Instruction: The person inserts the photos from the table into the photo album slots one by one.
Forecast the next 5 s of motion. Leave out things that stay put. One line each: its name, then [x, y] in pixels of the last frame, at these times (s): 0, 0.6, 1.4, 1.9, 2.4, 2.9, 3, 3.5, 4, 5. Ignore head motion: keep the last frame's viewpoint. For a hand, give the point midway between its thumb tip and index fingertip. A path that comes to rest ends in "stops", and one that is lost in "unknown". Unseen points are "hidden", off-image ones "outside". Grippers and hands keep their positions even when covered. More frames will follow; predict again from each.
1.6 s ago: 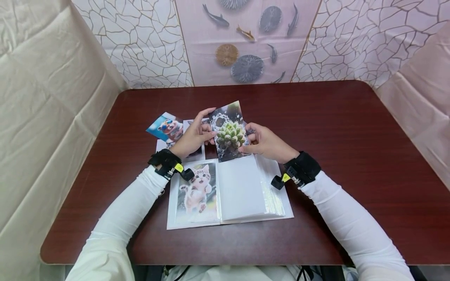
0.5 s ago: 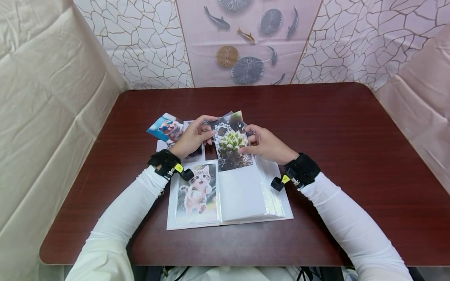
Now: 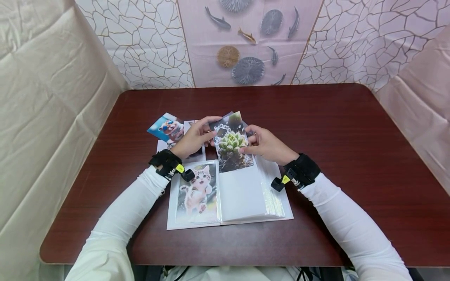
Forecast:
green succulent photo: [232, 142] [233, 147] [234, 154] [235, 162] [235, 164] [236, 168] [236, 169] [237, 172] [237, 174] [238, 182]
left hand: [223, 125] [224, 127] [226, 132] [228, 138] [228, 139] [229, 142] [230, 144] [230, 146] stops

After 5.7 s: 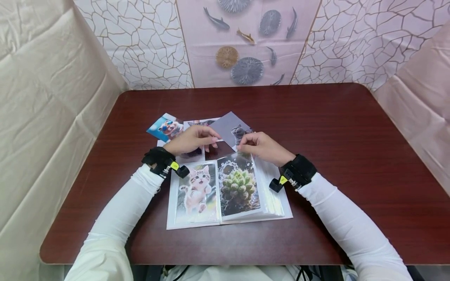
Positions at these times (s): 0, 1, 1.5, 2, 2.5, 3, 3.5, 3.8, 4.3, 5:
gray cat photo with gray background: [234, 130] [234, 130] [234, 130] [234, 130] [234, 130] [234, 130] [234, 130] [232, 132] [234, 130] [234, 119]
left hand: [222, 139] [178, 124] [182, 124] [186, 126] [184, 127] [193, 146] [197, 153] [197, 155] [197, 156] [199, 162]
right hand: [243, 150] [240, 147] [224, 155] [225, 166] [237, 151] [243, 133] [238, 131] [236, 127] [239, 124] [245, 110]

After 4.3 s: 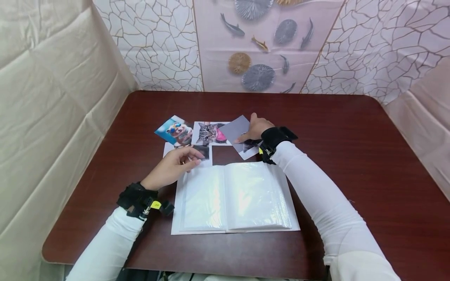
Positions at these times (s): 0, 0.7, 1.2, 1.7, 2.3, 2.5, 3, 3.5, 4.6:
gray cat photo with gray background: [244, 137] [246, 125] [229, 127] [223, 126] [220, 135] [222, 135] stops
left hand: [207, 161] [208, 167] [209, 171] [211, 164] [207, 165] [208, 165] [207, 164] [208, 163] [204, 162]
right hand: [248, 130] [256, 117] [247, 124] [243, 131] [239, 137] [240, 137] [241, 136] stops

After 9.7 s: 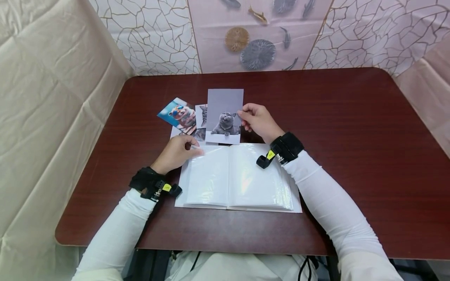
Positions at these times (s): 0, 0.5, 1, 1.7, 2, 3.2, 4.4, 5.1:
gray cat photo with gray background: [224, 116] [225, 116] [224, 116] [218, 114] [214, 113] [210, 117] [207, 124] [208, 121]
right hand: [243, 115] [243, 114] [244, 114] [237, 111] [233, 109] [229, 112] [226, 120] [227, 118]

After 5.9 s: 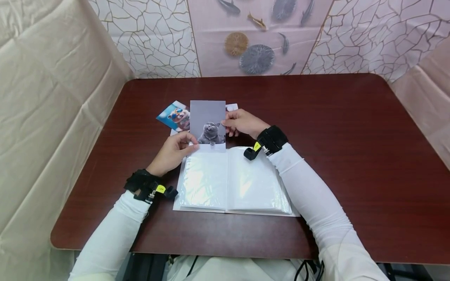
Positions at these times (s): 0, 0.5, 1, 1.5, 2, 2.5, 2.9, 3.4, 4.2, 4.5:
gray cat photo with gray background: [208, 126] [208, 127] [209, 129] [209, 133] [209, 135] [209, 139] [209, 142] [208, 148] [208, 158] [207, 163]
right hand: [228, 126] [224, 106] [224, 111] [223, 115] [223, 116] [223, 118] [223, 120] [222, 123] [221, 131] [221, 135]

